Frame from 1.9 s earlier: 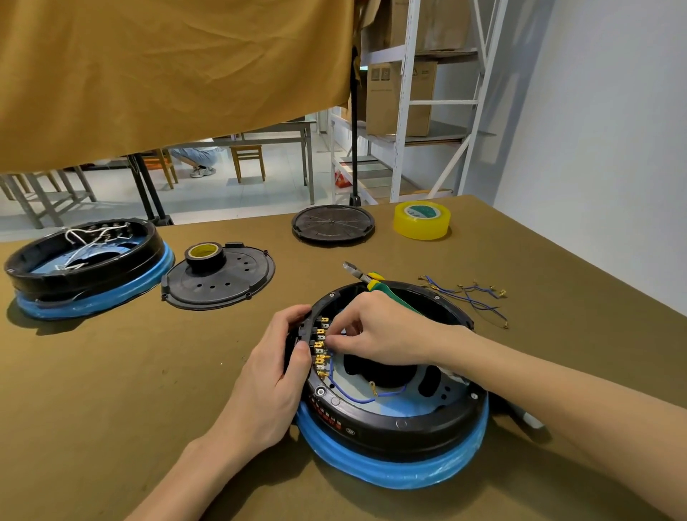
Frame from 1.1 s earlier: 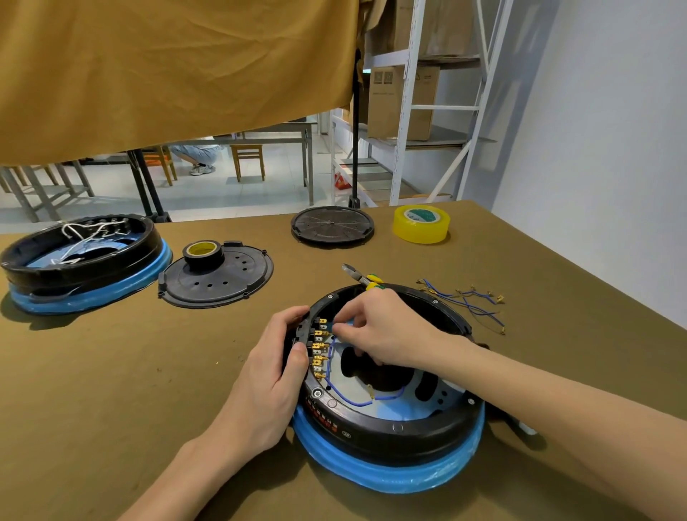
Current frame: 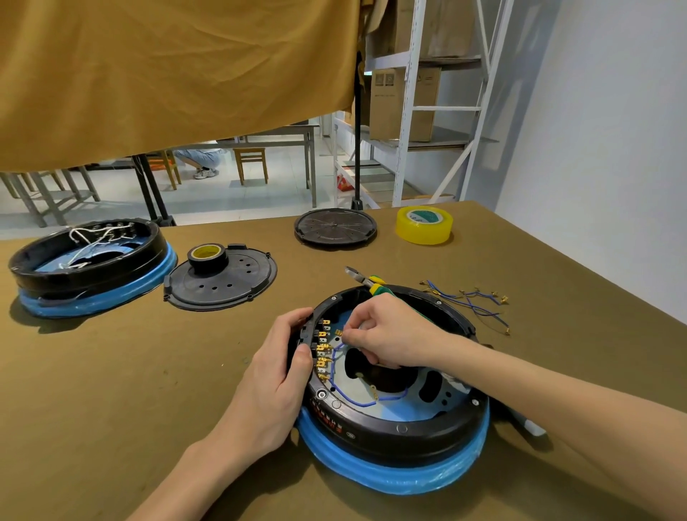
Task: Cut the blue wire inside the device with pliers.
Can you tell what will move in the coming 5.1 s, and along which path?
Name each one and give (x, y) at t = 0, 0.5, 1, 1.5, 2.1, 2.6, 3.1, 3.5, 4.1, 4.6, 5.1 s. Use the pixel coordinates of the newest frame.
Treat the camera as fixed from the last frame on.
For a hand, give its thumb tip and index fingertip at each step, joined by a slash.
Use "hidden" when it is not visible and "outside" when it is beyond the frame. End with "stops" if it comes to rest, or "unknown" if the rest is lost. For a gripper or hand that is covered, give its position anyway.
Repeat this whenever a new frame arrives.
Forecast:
right hand: (343, 328)/(349, 343) (329, 341)/(331, 346) (328, 343)/(331, 351) (329, 340)/(332, 348) (326, 341)/(331, 348) (328, 343)/(332, 351) (330, 341)/(335, 349) (333, 339)/(332, 342) (325, 349)/(334, 360) (319, 379)/(321, 377) (323, 371)/(327, 384)

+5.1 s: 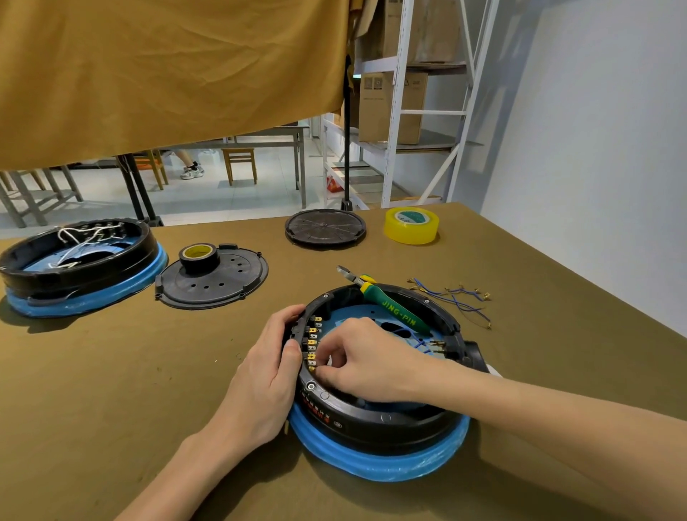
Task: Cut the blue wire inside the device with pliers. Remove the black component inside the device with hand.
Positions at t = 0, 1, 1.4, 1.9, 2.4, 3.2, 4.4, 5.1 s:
long blue wire with brass terminals: hidden hidden hidden (406, 254) (387, 247) (406, 345) (419, 269) (382, 347)
left hand: (297, 335)/(307, 305) (297, 335)/(307, 306) (292, 336)/(307, 308) (294, 334)/(307, 306) (294, 334)/(307, 305) (347, 336)/(378, 303) (425, 323)/(405, 330) (331, 296)/(346, 353)
right hand: (315, 364)/(318, 376) (313, 366)/(319, 376) (315, 379)/(318, 390) (382, 217)/(370, 224) (361, 211)/(354, 213) (399, 299)/(392, 288) (397, 284)/(392, 296) (398, 300)/(396, 311)

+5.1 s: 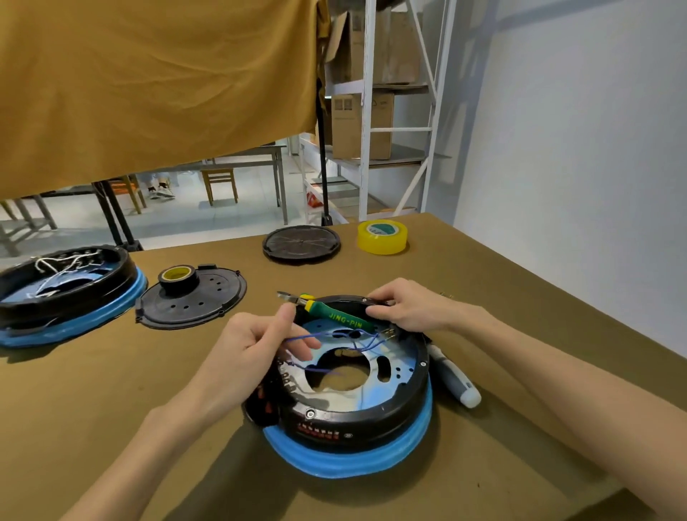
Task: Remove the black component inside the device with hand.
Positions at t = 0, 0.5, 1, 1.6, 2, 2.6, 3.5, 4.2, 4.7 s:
round black and blue appliance base: (343, 385) (350, 383) (343, 379) (341, 376) (341, 379) (336, 396) (349, 400) stops
green and yellow pliers: (324, 312) (324, 312) (278, 329) (336, 238) (444, 301) (428, 307) stops
long blue wire with brass terminals: (313, 337) (333, 368) (333, 368) (333, 368) (333, 368) (333, 368) (368, 368) (384, 373) (371, 289)
left hand: (297, 306)/(313, 356) (324, 369)/(311, 335) (231, 354)/(247, 333) (280, 335)/(283, 310) (276, 352)/(281, 311) (272, 344)/(283, 318) (278, 344)/(291, 320) (276, 344)/(293, 310) (276, 342)/(299, 313)
right hand: (366, 307)/(365, 317) (372, 304)/(383, 318) (299, 321)/(298, 314) (354, 248)/(350, 270) (461, 300)/(452, 320) (315, 334)/(357, 339) (315, 333)/(316, 347) (319, 334)/(317, 347) (347, 251)/(340, 257)

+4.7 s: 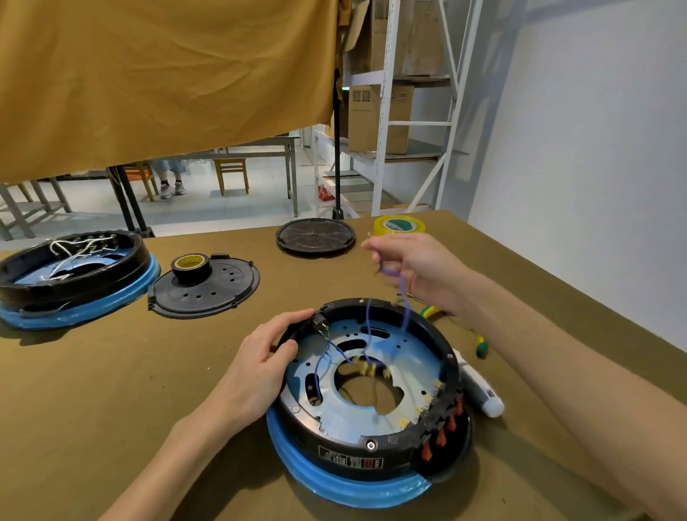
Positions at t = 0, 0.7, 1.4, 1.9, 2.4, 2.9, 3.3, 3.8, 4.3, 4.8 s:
round black and blue appliance base: (363, 401) (366, 400) (366, 402) (365, 403) (374, 387) (370, 385) stops
long blue wire with brass terminals: (399, 288) (423, 290) (406, 292) stops
short blue wire: (318, 365) (318, 365) (318, 367) (319, 367) (322, 341) (321, 359) (346, 347) (329, 345) (322, 341) (324, 341)
left hand: (293, 338)/(317, 309) (296, 340)/(317, 310) (295, 340)/(315, 312) (296, 337)/(314, 310) (295, 344)/(300, 312) stops
right hand: (369, 246)/(361, 252) (458, 276)/(454, 285) (320, 322)/(336, 344) (323, 325)/(327, 335) (317, 330)/(325, 340) (320, 343)/(316, 343) (327, 349)/(324, 349) (333, 354)/(332, 347) (315, 336)/(321, 342) (320, 340)/(326, 345)

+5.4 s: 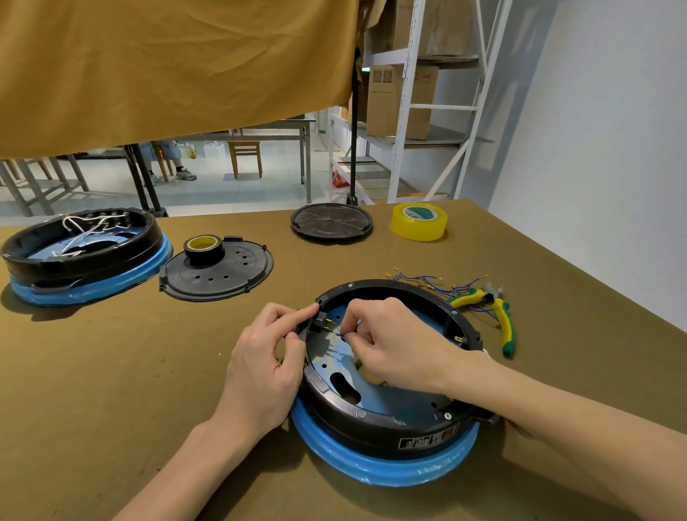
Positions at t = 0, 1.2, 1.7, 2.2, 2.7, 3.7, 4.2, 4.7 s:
short blue wire: (343, 334) (351, 337) hidden hidden hidden hidden hidden (358, 282)
right hand: (350, 328)/(346, 336) (341, 336)/(344, 333) (324, 327)/(327, 326) (326, 320)/(329, 316) (334, 333)/(335, 327) (331, 326)/(335, 332) (332, 327)/(340, 333) (358, 283)/(363, 286)

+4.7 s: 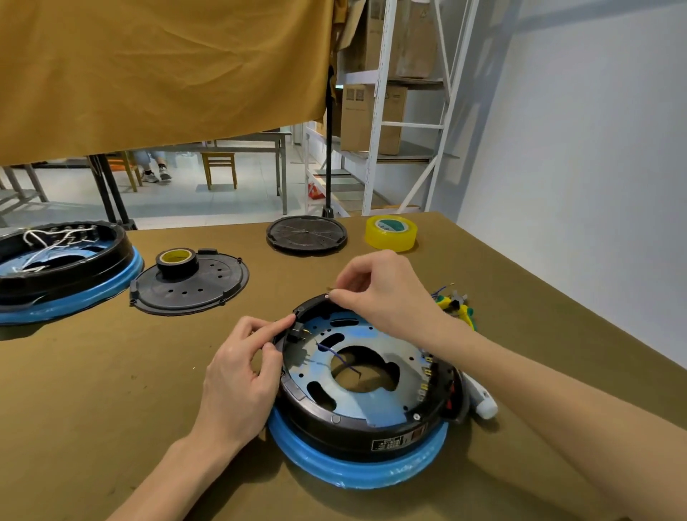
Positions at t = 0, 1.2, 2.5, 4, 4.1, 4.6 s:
round black and blue appliance base: (363, 387) (363, 387) (363, 386) (335, 376) (335, 374) (326, 399)
short dark blue wire: (339, 357) (309, 335) hidden hidden hidden hidden
left hand: (271, 337)/(291, 311) (274, 337)/(292, 313) (282, 332)/(294, 308) (387, 401)/(381, 393) (400, 400)/(393, 372) (353, 327)/(359, 302)
right hand: (331, 292)/(336, 296) (309, 328)/(318, 343) (376, 300)/(374, 289) (389, 316)/(386, 286) (394, 308)/(399, 287) (375, 323)/(376, 290)

